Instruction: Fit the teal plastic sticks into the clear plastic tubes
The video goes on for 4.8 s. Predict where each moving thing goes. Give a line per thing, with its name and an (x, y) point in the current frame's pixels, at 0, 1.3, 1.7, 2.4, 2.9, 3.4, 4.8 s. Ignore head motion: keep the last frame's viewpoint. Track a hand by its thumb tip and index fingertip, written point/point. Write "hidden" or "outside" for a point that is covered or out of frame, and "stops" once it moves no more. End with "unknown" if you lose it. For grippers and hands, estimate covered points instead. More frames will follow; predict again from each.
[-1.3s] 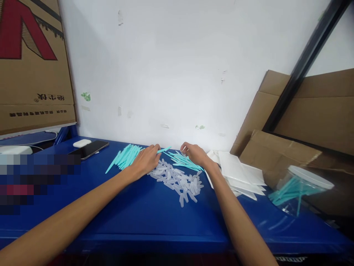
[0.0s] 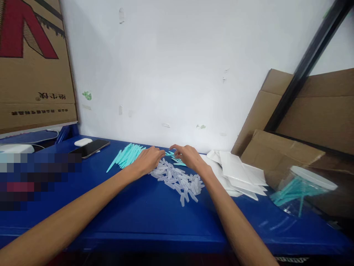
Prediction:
teal plastic stick: (166, 153) (168, 153) (171, 145) hidden hidden hidden hidden
clear plastic tube: (173, 151) (174, 152) (176, 140) hidden hidden hidden hidden
left hand: (164, 155)/(163, 157) (166, 154)/(167, 156) (168, 150)/(169, 152) (164, 151)/(166, 154) (163, 154)/(165, 156) (162, 153)/(164, 156) (157, 151)/(159, 153)
right hand: (178, 156)/(170, 150) (171, 155)/(169, 152) (176, 144)/(174, 139) (182, 154)/(182, 155) (184, 167)/(184, 160) (183, 162)/(186, 160) (164, 150)/(162, 150)

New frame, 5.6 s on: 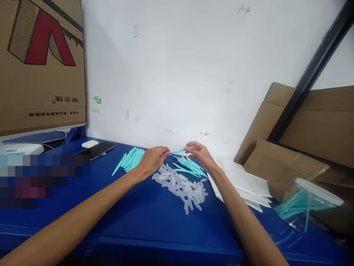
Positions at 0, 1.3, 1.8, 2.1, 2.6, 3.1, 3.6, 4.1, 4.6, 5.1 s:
teal stick with clear cap: hidden hidden (191, 152) (201, 153) hidden hidden hidden hidden hidden hidden
teal stick with clear cap: hidden hidden hidden hidden hidden (190, 151) (197, 154) hidden hidden hidden
left hand: (170, 152)/(170, 154) (163, 154)/(166, 156) (164, 154)/(166, 156) (163, 154)/(166, 156) (163, 154)/(166, 156) (163, 155)/(166, 157) (163, 155)/(166, 157) (164, 156)/(166, 157) (158, 163)/(153, 160) (152, 167)/(153, 167)
right hand: (186, 149)/(186, 147) (193, 167)/(194, 168) (198, 147)/(197, 147) (205, 141)/(201, 140) (194, 163)/(194, 163) (198, 154)/(198, 154) (195, 150)/(194, 150) (189, 172)/(191, 159) (190, 160)/(193, 158) (204, 181)/(201, 178)

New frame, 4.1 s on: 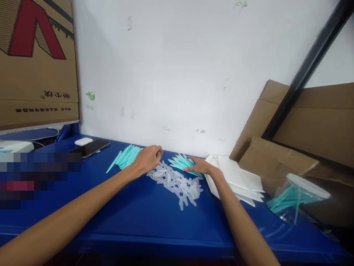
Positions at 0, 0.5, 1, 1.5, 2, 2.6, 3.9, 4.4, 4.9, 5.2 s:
teal plastic stick: hidden (152, 157) (153, 157) (155, 159) (163, 151) (173, 154) (175, 150) (187, 154) hidden hidden
clear plastic tube: hidden hidden (198, 177) (197, 160) (184, 150) (182, 149) (179, 146) (183, 150) hidden hidden
left hand: (159, 153)/(162, 155) (154, 161)/(149, 157) (148, 164)/(148, 165) (148, 162)/(148, 162) (161, 151)/(161, 153) (167, 155)/(167, 157) (170, 153)/(173, 145) (152, 161)/(150, 162) (149, 158)/(150, 161) (148, 156)/(151, 157)
right hand: (185, 169)/(187, 156) (186, 157)/(189, 155) (199, 178)/(196, 174) (194, 163)/(195, 164) (184, 149)/(184, 150) (182, 147)/(184, 152) (174, 152)/(172, 153) (189, 154)/(189, 154) (172, 167)/(173, 166) (171, 168)/(171, 168)

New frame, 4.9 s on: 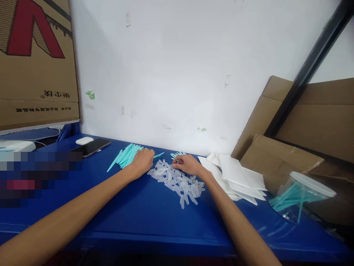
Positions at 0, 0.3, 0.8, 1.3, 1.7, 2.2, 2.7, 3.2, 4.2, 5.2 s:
teal plastic stick: (157, 156) (157, 153) (162, 149) (163, 150) (166, 150) (166, 152) (166, 151) (168, 154) (189, 141) hidden
clear plastic tube: hidden hidden (172, 168) (173, 157) (178, 152) (179, 152) (177, 152) (176, 156) (194, 133) hidden
left hand: (150, 157)/(151, 160) (149, 155)/(152, 156) (152, 153)/(157, 151) (154, 152)/(158, 150) (153, 154)/(160, 152) (153, 155)/(161, 153) (152, 152)/(161, 151) (159, 151)/(163, 152) (156, 157)/(156, 158) (148, 163)/(150, 163)
right hand: (173, 165)/(174, 165) (172, 167)/(172, 166) (171, 168)/(175, 167) (171, 161)/(172, 161) (180, 155)/(176, 151) (182, 154)/(178, 151) (180, 155)/(177, 153) (176, 156)/(176, 154) (186, 143)/(186, 144) (172, 166)/(169, 164)

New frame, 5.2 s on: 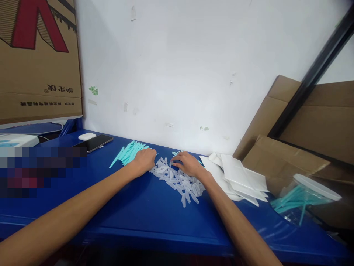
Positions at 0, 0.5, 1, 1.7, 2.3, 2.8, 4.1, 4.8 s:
teal plastic stick: hidden (160, 151) (164, 150) (166, 151) (169, 151) (170, 151) stops
clear plastic tube: hidden (173, 164) (174, 160) (182, 152) (183, 150) (185, 147) (184, 147) (180, 148)
left hand: (150, 161)/(152, 161) (155, 154)/(155, 153) (158, 153)/(159, 153) (162, 152)/(162, 153) (164, 152)/(163, 153) (164, 151)/(164, 153) (166, 151)/(166, 152) (168, 152)/(169, 153)
right hand: (174, 164)/(171, 162) (174, 164)/(174, 164) (176, 162)/(177, 165) (183, 153)/(184, 156) (183, 149)/(184, 144) (184, 145)/(182, 147) (184, 145)/(184, 148) (181, 146)/(179, 150)

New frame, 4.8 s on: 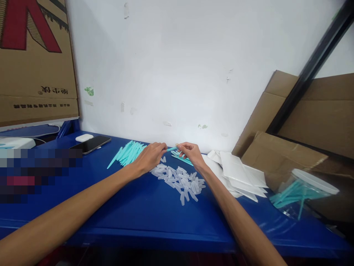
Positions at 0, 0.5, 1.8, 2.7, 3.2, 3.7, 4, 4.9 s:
teal plastic stick: (170, 149) (178, 147) hidden hidden hidden hidden hidden hidden
clear plastic tube: (178, 147) (188, 139) hidden hidden hidden hidden hidden hidden
clear plastic tube: hidden hidden hidden (176, 147) (176, 147) (173, 150) (170, 151) (165, 136)
left hand: (166, 151)/(166, 152) (164, 146)/(167, 143) unknown
right hand: (178, 145)/(177, 148) (180, 141)/(177, 145) (175, 161)/(169, 159) (178, 152)/(173, 145) (179, 151)/(174, 145) (178, 153)/(171, 148) (175, 156)/(167, 149) (169, 153)/(166, 153)

